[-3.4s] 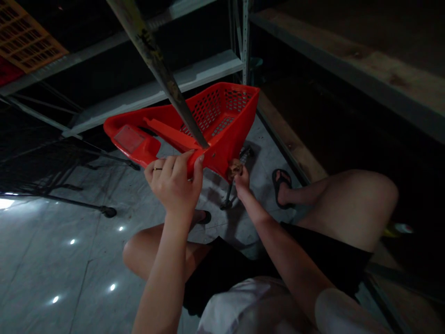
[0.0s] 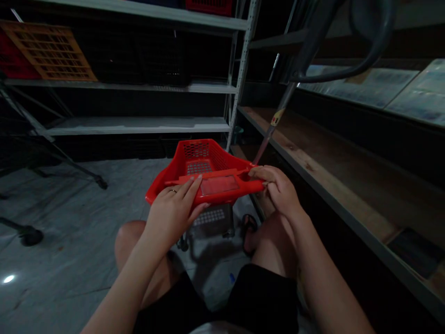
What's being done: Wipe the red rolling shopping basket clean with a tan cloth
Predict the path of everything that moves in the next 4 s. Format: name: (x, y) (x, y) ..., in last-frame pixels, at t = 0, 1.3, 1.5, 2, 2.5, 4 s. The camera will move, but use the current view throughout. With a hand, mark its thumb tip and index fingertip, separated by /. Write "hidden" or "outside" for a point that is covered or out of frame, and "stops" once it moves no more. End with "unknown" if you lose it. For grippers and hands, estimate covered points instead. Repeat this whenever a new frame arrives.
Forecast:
red rolling shopping basket: (200, 173) (209, 172) (210, 172) (212, 168) (203, 166) (188, 176)
tan cloth: (263, 181) (234, 181) (267, 179) (263, 169) (229, 170) (245, 175)
left hand: (205, 202)/(200, 177) (226, 196)/(211, 167) (234, 198)/(218, 173) (208, 196)/(205, 187) (219, 188)/(219, 181) (249, 194)/(247, 162)
right hand: (267, 184)/(256, 174) (243, 198)/(237, 182) (267, 187)/(263, 174) (268, 176)/(265, 164) (230, 190)/(228, 175) (247, 174)/(246, 163)

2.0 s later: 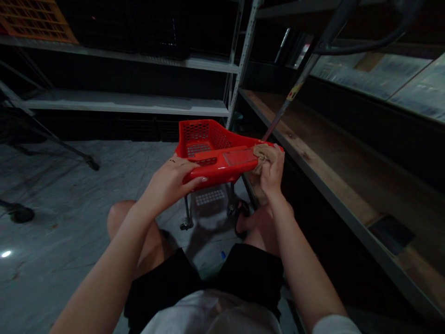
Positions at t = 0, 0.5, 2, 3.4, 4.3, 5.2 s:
red rolling shopping basket: (211, 150) (202, 147) (185, 158) (203, 157) (187, 160) (183, 160)
tan cloth: (261, 155) (228, 153) (244, 159) (224, 131) (231, 156) (231, 165)
left hand: (205, 178)/(202, 169) (217, 170)/(217, 164) (246, 178)/(247, 145) (227, 129)/(230, 130) (240, 168)/(251, 152) (221, 175)/(227, 168)
right hand: (266, 162)/(265, 149) (227, 174)/(227, 157) (246, 158)/(246, 147) (244, 155)/(246, 165) (249, 141)/(246, 156) (241, 144)/(240, 156)

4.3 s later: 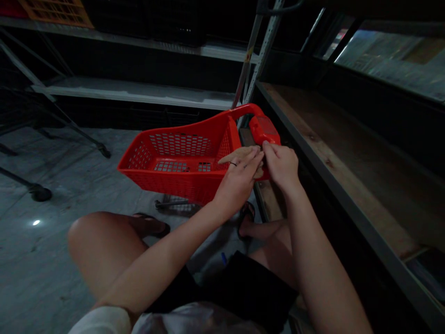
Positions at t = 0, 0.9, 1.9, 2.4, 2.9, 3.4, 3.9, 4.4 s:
red rolling shopping basket: (191, 158) (188, 157) (190, 152) (195, 148) (198, 142) (198, 145) (199, 143) (203, 142)
tan cloth: (242, 158) (240, 168) (208, 185) (213, 178) (213, 162) (203, 183) (206, 178) (210, 156)
left hand: (250, 173)/(266, 156) (228, 179)/(235, 171) (205, 193)/(208, 181) (212, 190)/(211, 177) (221, 178)/(213, 159) (211, 190)/(204, 174) (211, 181)/(205, 169) (215, 166)/(203, 146)
right hand: (264, 142)/(259, 158) (255, 145)/(252, 159) (237, 151)/(238, 157) (229, 149)/(227, 153) (228, 148)/(232, 155) (231, 150)/(236, 156) (237, 152)/(241, 158) (243, 154)/(246, 160)

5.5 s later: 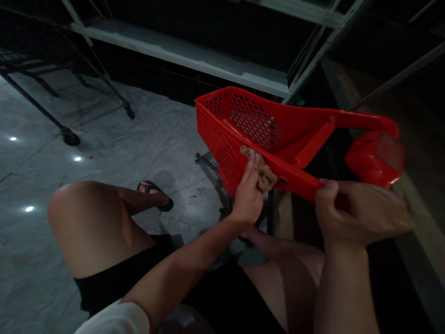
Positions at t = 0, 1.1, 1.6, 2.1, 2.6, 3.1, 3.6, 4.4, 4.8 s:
red rolling shopping basket: (261, 139) (261, 144) (257, 142) (254, 140) (255, 139) (245, 135) (250, 136) (262, 155) (249, 157)
tan cloth: (261, 171) (240, 174) (250, 177) (228, 178) (229, 173) (232, 163) (231, 147) (237, 180) (239, 192)
left hand: (260, 183)/(264, 155) (238, 181)/(234, 163) (257, 189)/(253, 170) (232, 176)/(227, 163) (234, 182)/(237, 170) (236, 178)/(238, 160) (240, 154)/(232, 135) (239, 196)/(248, 178) (224, 199)/(239, 181)
right hand: (329, 182)/(325, 192) (344, 192)/(330, 186) unknown

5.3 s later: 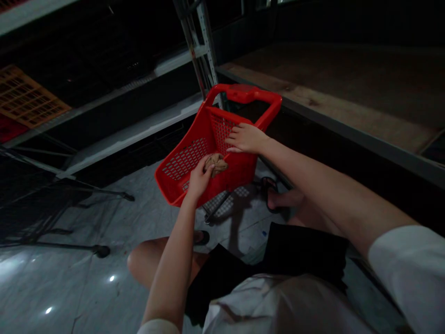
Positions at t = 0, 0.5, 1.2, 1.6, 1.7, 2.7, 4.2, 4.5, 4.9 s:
tan cloth: (216, 164) (225, 163) (225, 165) (234, 155) (235, 150) (239, 150) (224, 190) (223, 194) (233, 171)
left hand: (214, 165)/(213, 155) (225, 169)/(219, 149) (222, 188)/(221, 178) (218, 185)/(216, 175) (219, 185)/(216, 175) (218, 185)/(217, 175) (217, 177)/(217, 167) (216, 179)/(217, 169) (219, 183)/(220, 173)
right hand: (227, 149)/(228, 143) (226, 176)/(228, 158) (227, 175)/(222, 169) (230, 160)/(231, 154) (230, 157)/(234, 148) (235, 154)/(238, 145) (221, 195)/(221, 188) (222, 199)/(219, 194) (233, 173)/(233, 167)

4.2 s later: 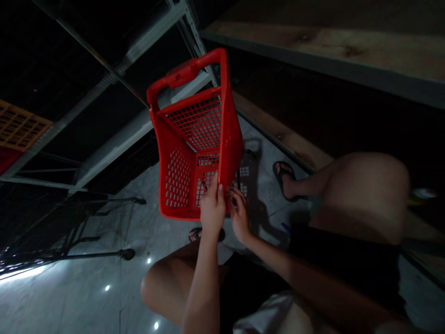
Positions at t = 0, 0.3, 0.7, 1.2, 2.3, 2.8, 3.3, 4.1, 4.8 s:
red rolling shopping basket: (199, 148) (199, 152) (204, 152) (201, 151) (206, 149) (209, 145) (208, 144) (204, 144) (209, 143)
tan cloth: (232, 195) (231, 202) (240, 170) (234, 192) (246, 156) (250, 150) (252, 146) (254, 141) (245, 181)
left hand: (221, 186)/(218, 171) (220, 188)/(219, 174) (224, 194)/(223, 178) (217, 194)/(217, 180) (219, 206)/(217, 193) (222, 207)/(222, 187) (223, 206)/(223, 185) (222, 208)/(223, 184) (226, 200)/(225, 179)
right hand: (229, 202)/(228, 193) (231, 209)/(226, 202) (240, 173)/(238, 166) (234, 195)/(234, 188) (246, 159)/(244, 154) (245, 153)/(246, 147) unknown

